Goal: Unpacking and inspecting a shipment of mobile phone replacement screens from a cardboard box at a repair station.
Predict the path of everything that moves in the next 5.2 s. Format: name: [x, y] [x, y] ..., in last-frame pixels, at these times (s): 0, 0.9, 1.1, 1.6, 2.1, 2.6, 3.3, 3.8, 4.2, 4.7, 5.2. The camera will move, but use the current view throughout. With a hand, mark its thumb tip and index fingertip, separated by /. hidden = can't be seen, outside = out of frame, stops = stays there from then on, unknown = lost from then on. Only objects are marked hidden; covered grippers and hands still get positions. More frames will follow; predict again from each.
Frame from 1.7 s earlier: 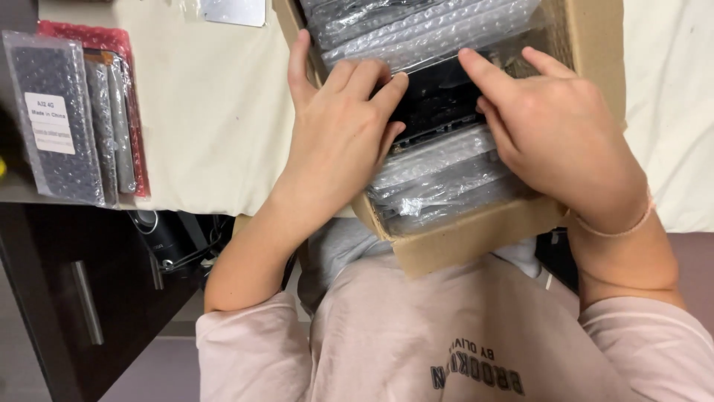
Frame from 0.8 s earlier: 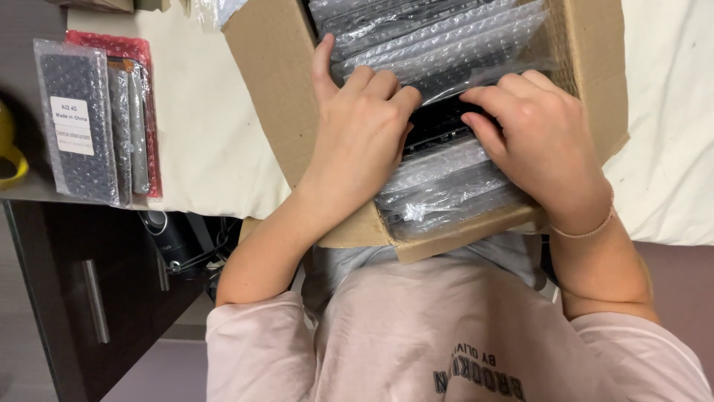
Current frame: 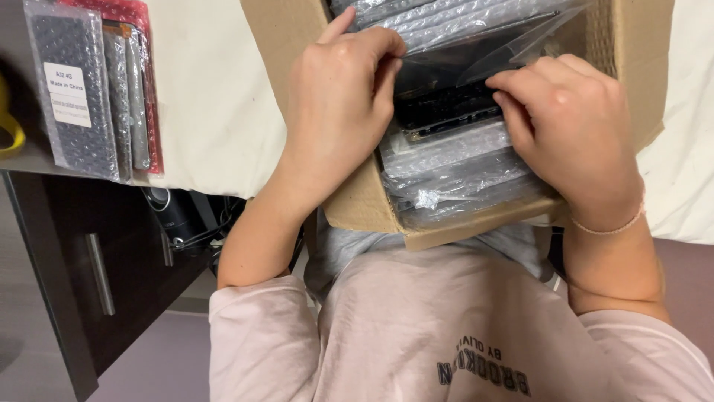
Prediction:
bubble-wrapped phone screen: [469, 36] [486, 49] [495, 71] [509, 21] [260, 12] [450, 9] [504, 67] [487, 129] stops
dark phone screen in clear sleeve: hidden hidden [449, 63] [449, 63] [449, 63] [449, 63] [449, 63] [483, 41] [463, 62] [467, 59] [482, 40]
left hand: [384, 59]/[396, 61] [406, 55]/[413, 58] [420, 102]/[413, 87] [428, 53]/[435, 30] outside outside [401, 91]/[440, 81] [403, 64]/[413, 61] [378, 73]/[399, 69] [413, 65]/[407, 71] [407, 44]/[410, 43]
right hand: [500, 88]/[495, 86] [497, 77]/[518, 7] [510, 73]/[515, 66] [489, 92]/[529, 81] [488, 83]/[496, 32] [495, 83]/[503, 34] [496, 78]/[543, 84] [542, 54]/[512, 20] [498, 50]/[513, 46] [516, 35]/[521, 48] [498, 69]/outside

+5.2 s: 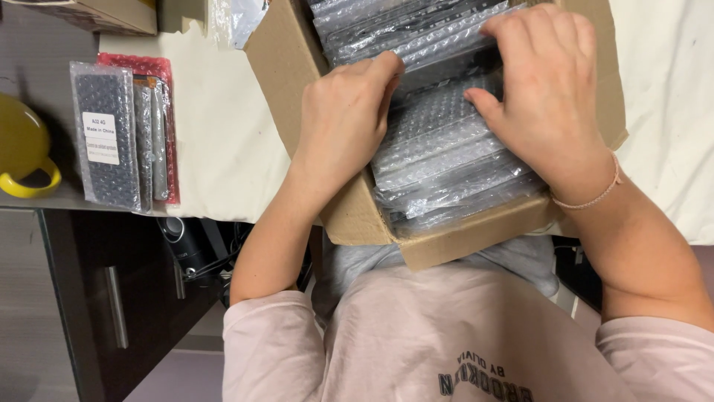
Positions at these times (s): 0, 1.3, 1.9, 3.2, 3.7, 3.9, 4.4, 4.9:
dark phone screen in clear sleeve: [446, 74] [434, 121] [434, 121] hidden hidden hidden hidden hidden
bubble-wrapped phone screen: [446, 47] [445, 69] [442, 68] hidden [480, 44] [435, 93] [433, 99] [436, 112]
left hand: [384, 81]/[386, 80] [384, 87]/[387, 68] [388, 111]/[384, 94] [395, 101]/[405, 63] [403, 132]/[381, 23] [392, 142]/[351, 12] [390, 90]/[386, 45] [386, 105]/[393, 97]
right hand: [465, 96]/[490, 33] [453, 86]/[484, 98] [480, 75]/[489, 62] unknown

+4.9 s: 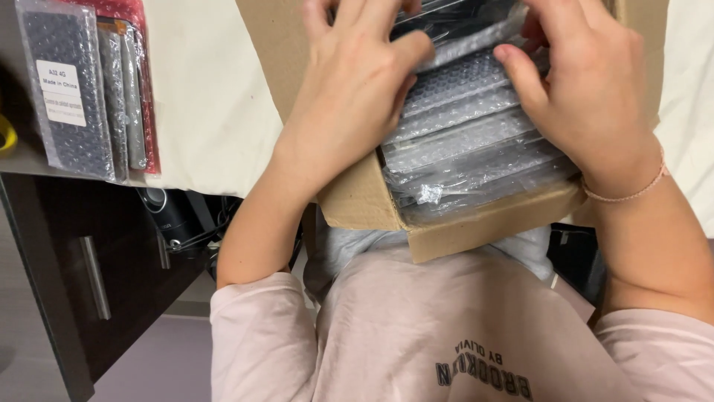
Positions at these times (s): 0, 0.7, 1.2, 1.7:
left hand: [405, 74]/[414, 65] [422, 95]/[410, 32] [380, 31]/[378, 50] [389, 67]/[374, 87]
right hand: [503, 49]/[501, 8] [505, 104]/[510, 111] [488, 51]/[495, 53] [498, 33]/[514, 15]

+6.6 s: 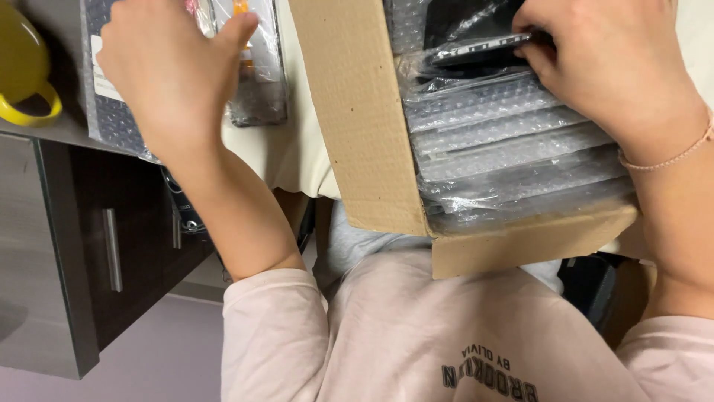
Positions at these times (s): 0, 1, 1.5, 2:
bagged phone screen with brown flex cable: [485, 33] [490, 36] [511, 27] [510, 45]
left hand: [250, 17]/[195, 32] [448, 33]/[448, 1] [430, 77]/[456, 65] [492, 53]/[482, 36]

